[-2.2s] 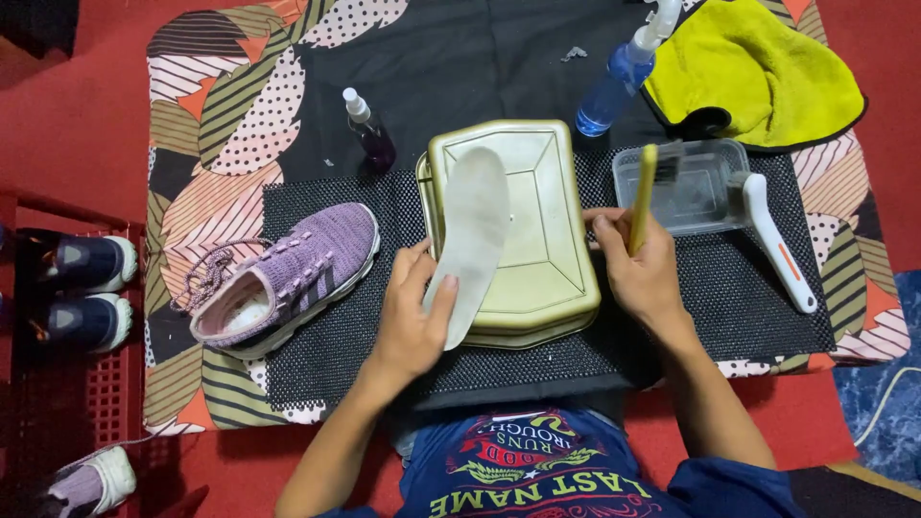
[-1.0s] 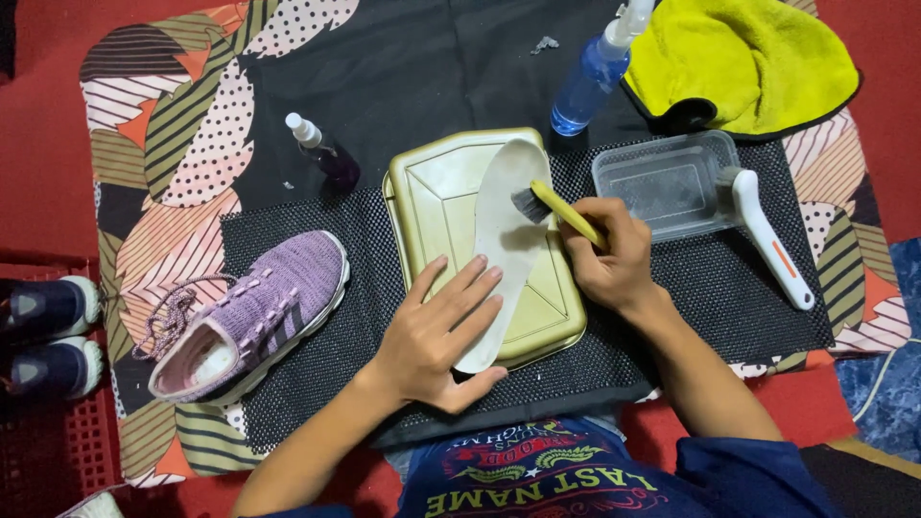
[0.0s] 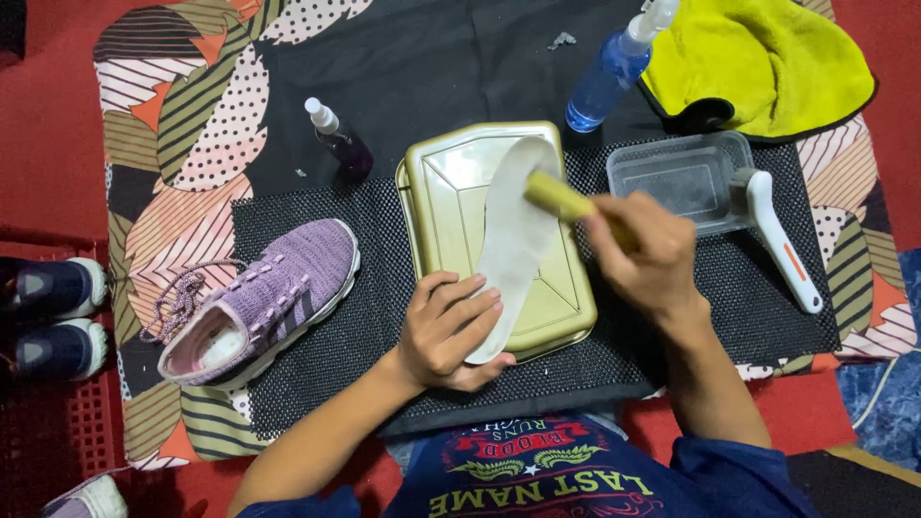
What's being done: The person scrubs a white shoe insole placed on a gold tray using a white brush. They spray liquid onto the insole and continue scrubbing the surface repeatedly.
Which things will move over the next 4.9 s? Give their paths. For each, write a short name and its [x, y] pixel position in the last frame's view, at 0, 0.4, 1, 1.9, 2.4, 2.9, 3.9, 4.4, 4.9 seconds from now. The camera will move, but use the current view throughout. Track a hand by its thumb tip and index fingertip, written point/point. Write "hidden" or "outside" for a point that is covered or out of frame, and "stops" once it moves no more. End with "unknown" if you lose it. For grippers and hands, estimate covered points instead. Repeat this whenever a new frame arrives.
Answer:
white shoe insole: [512, 248] [513, 248] [509, 248] [519, 256] [497, 256] [494, 253] [503, 248] stops
yellow-handled brush: [583, 210] [606, 193] [690, 181] [707, 258] [691, 268] stops
white scrub brush: [781, 242] [781, 242] [781, 242] [781, 242] [808, 233] [717, 228] [552, 171] [536, 227] [533, 197]
right hand: [589, 216]/[589, 207] [612, 195]/[610, 191] [699, 184]/[696, 177] [683, 280]/[710, 284] [769, 244]/[778, 229] [700, 243]/[695, 232] [572, 186]/[556, 139] [564, 238]/[560, 215] [571, 223]/[565, 197]

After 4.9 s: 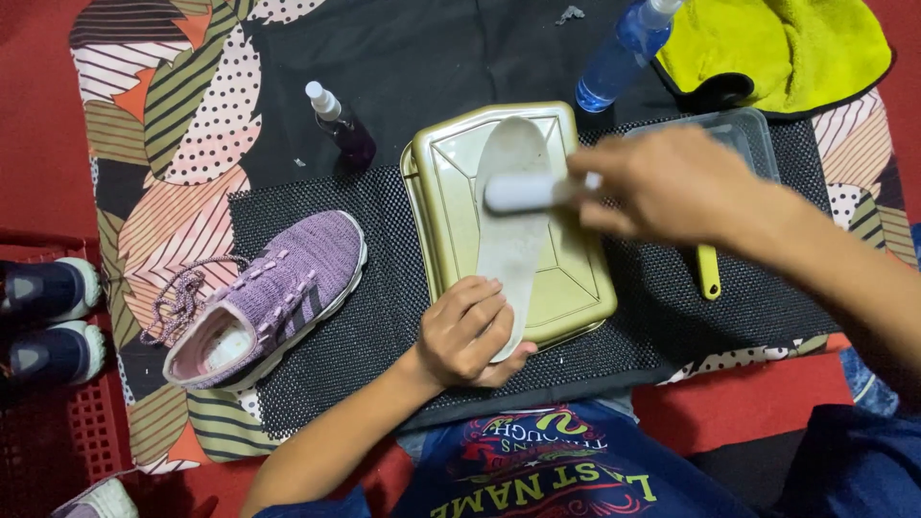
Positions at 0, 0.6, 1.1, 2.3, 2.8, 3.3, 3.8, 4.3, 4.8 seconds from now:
white scrub brush: [554, 191] [532, 210] [525, 210] [537, 184] [520, 156] [519, 153] [518, 127] [515, 154] [508, 162]
left hand: [533, 346]/[513, 311] [505, 333]/[512, 287] [506, 331]/[513, 288] [507, 331]/[513, 293] [508, 332]/[512, 297] [510, 334]/[511, 293] [511, 334]/[511, 294] [510, 333]/[511, 295] [504, 334]/[506, 300]
right hand: [584, 214]/[576, 186] [557, 236]/[568, 215] [555, 248]/[573, 224] [562, 207]/[558, 181] [551, 178]/[548, 151] [560, 176]/[562, 151] [562, 159]/[563, 131] [556, 181]/[548, 146] [543, 185]/[537, 158]

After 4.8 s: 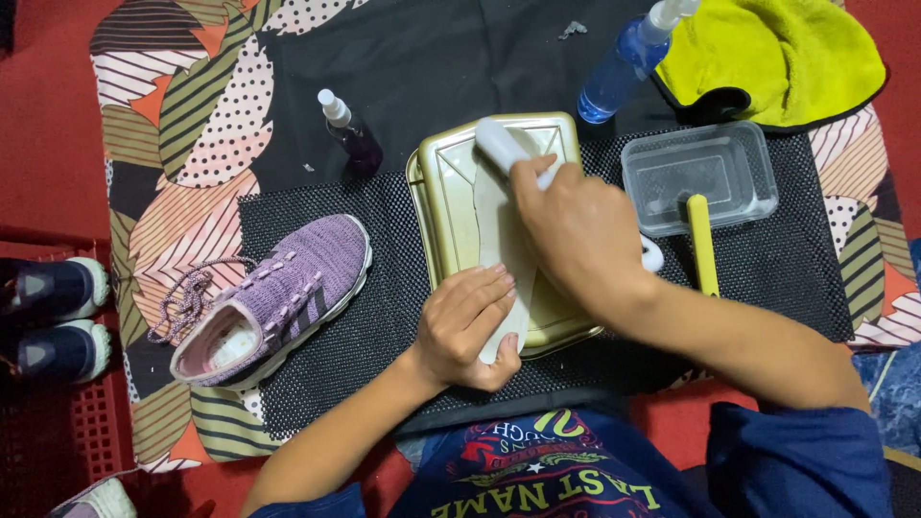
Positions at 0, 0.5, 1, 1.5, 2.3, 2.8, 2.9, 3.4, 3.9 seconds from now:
white scrub brush: [522, 158] [524, 186] [530, 220] [549, 249] [582, 241] [555, 233] [536, 256] [530, 222] [526, 173]
right hand: [551, 188]/[546, 162] [563, 210]/[550, 179] [571, 244]/[557, 215] [600, 266]/[580, 238] [591, 267]/[607, 247] [586, 261]/[589, 241] [576, 280]/[567, 257] [574, 249]/[562, 223] [561, 204]/[557, 177]

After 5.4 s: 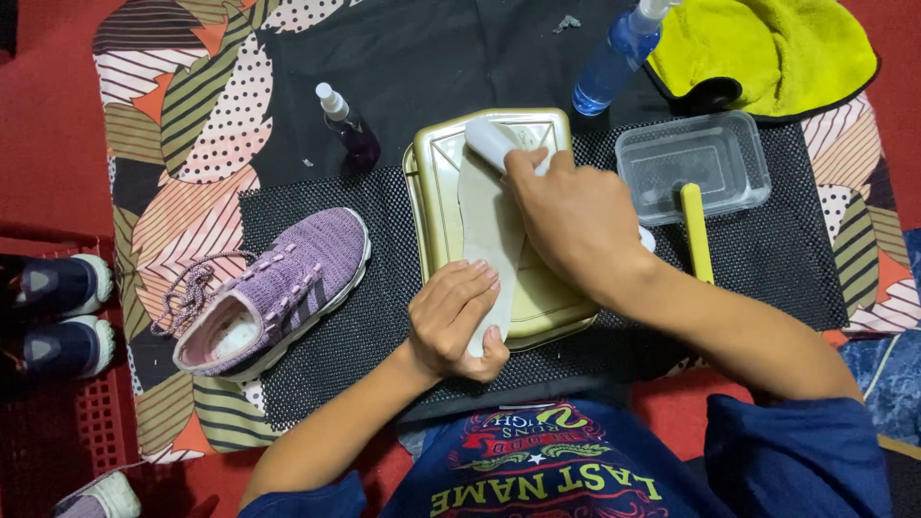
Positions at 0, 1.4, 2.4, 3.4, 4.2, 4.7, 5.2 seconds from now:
white scrub brush: [509, 151] [514, 144] [517, 170] [515, 205] [508, 134] [508, 190] [523, 225]
right hand: [545, 188]/[540, 154] [551, 167]/[544, 136] [567, 194]/[549, 166] [563, 228]/[549, 203] [534, 155]/[538, 126] [556, 210]/[537, 188] [576, 242]/[550, 222]

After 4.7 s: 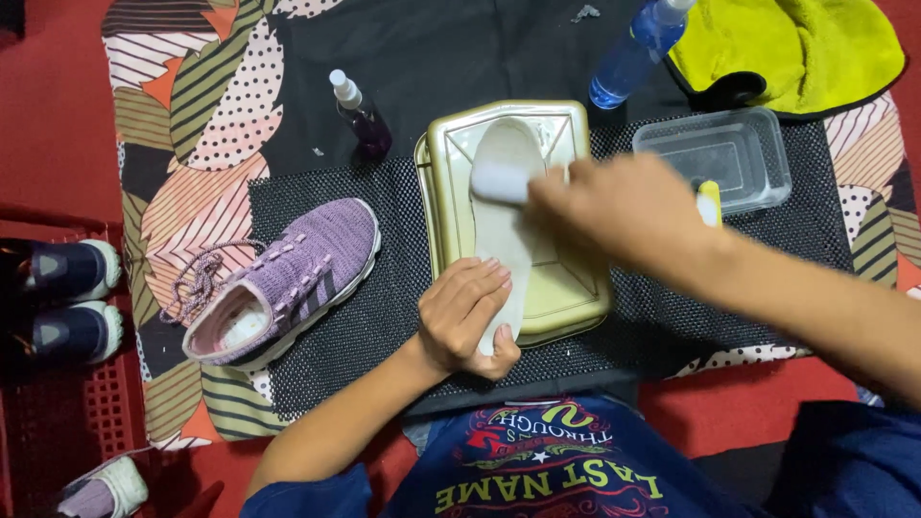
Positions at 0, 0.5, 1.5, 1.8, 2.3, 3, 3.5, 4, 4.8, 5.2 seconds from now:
white scrub brush: [524, 186] [538, 222] [537, 250] [555, 198] [546, 169] [527, 227] [535, 193] [548, 137] [534, 207] [534, 208]
right hand: [572, 207]/[554, 184] [592, 241]/[565, 219] [562, 277]/[562, 245] [586, 218]/[574, 184] [564, 187]/[569, 159] [538, 242]/[541, 220] [546, 207]/[566, 191] [545, 149]/[583, 127] [543, 214]/[558, 194] [543, 226]/[560, 210]

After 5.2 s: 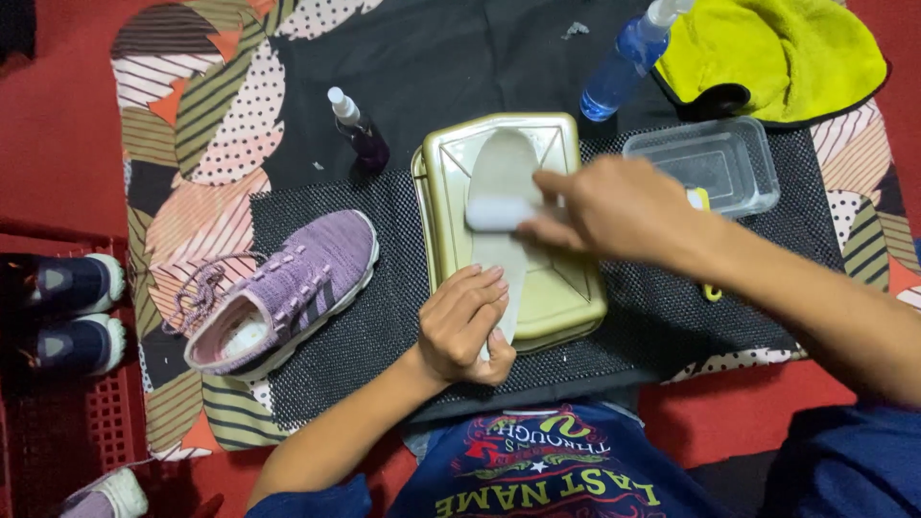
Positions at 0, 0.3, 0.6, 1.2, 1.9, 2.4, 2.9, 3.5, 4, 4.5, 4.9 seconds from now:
white scrub brush: [530, 214] [533, 238] [548, 162] [554, 226] [539, 139] [541, 180] [525, 159] [537, 147] [545, 198] [524, 196] [513, 215]
right hand: [539, 232]/[555, 216] [542, 248]/[556, 231] [547, 175]/[573, 158] [560, 239]/[581, 222] [539, 149]/[574, 135] [547, 188]/[575, 171] [531, 177]/[552, 163] [541, 158]/[571, 145] [555, 210]/[584, 203] [527, 211]/[553, 210] [515, 227]/[540, 221]

